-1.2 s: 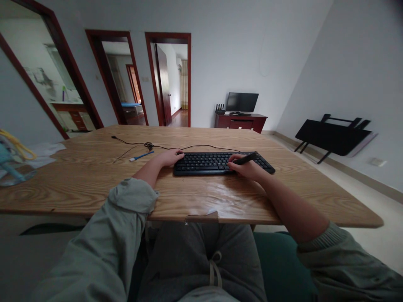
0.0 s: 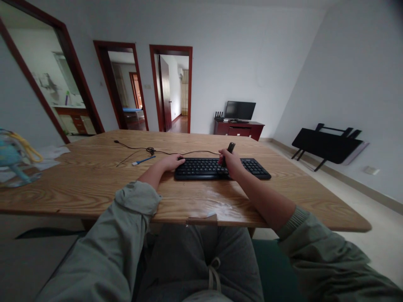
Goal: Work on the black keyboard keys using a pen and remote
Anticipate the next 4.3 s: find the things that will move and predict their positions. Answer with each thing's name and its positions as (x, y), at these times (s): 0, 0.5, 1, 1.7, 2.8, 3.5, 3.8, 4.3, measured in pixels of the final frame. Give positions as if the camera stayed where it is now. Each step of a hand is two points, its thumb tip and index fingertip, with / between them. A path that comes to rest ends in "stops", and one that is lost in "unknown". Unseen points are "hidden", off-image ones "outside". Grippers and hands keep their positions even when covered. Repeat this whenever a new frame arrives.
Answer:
black remote-like stick: (229, 152) (227, 153) (226, 152) (207, 159) (226, 158) (227, 154) stops
left hand: (185, 161)/(185, 161) (186, 161)/(185, 161) (185, 162)/(185, 161) (185, 162)/(185, 160) (185, 162)/(185, 159) (187, 158)/(184, 153) (221, 170)/(221, 160) (221, 172)/(224, 159)
right hand: (220, 151)/(222, 154) (218, 151)/(221, 156) (221, 152)/(221, 157) (201, 160)/(207, 164) (223, 163)/(224, 165) (223, 152)/(224, 157) stops

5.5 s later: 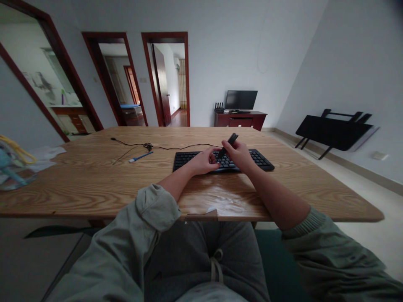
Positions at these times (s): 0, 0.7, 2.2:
left hand: (219, 167)/(222, 151) (217, 165)/(220, 151) (217, 169)/(218, 167)

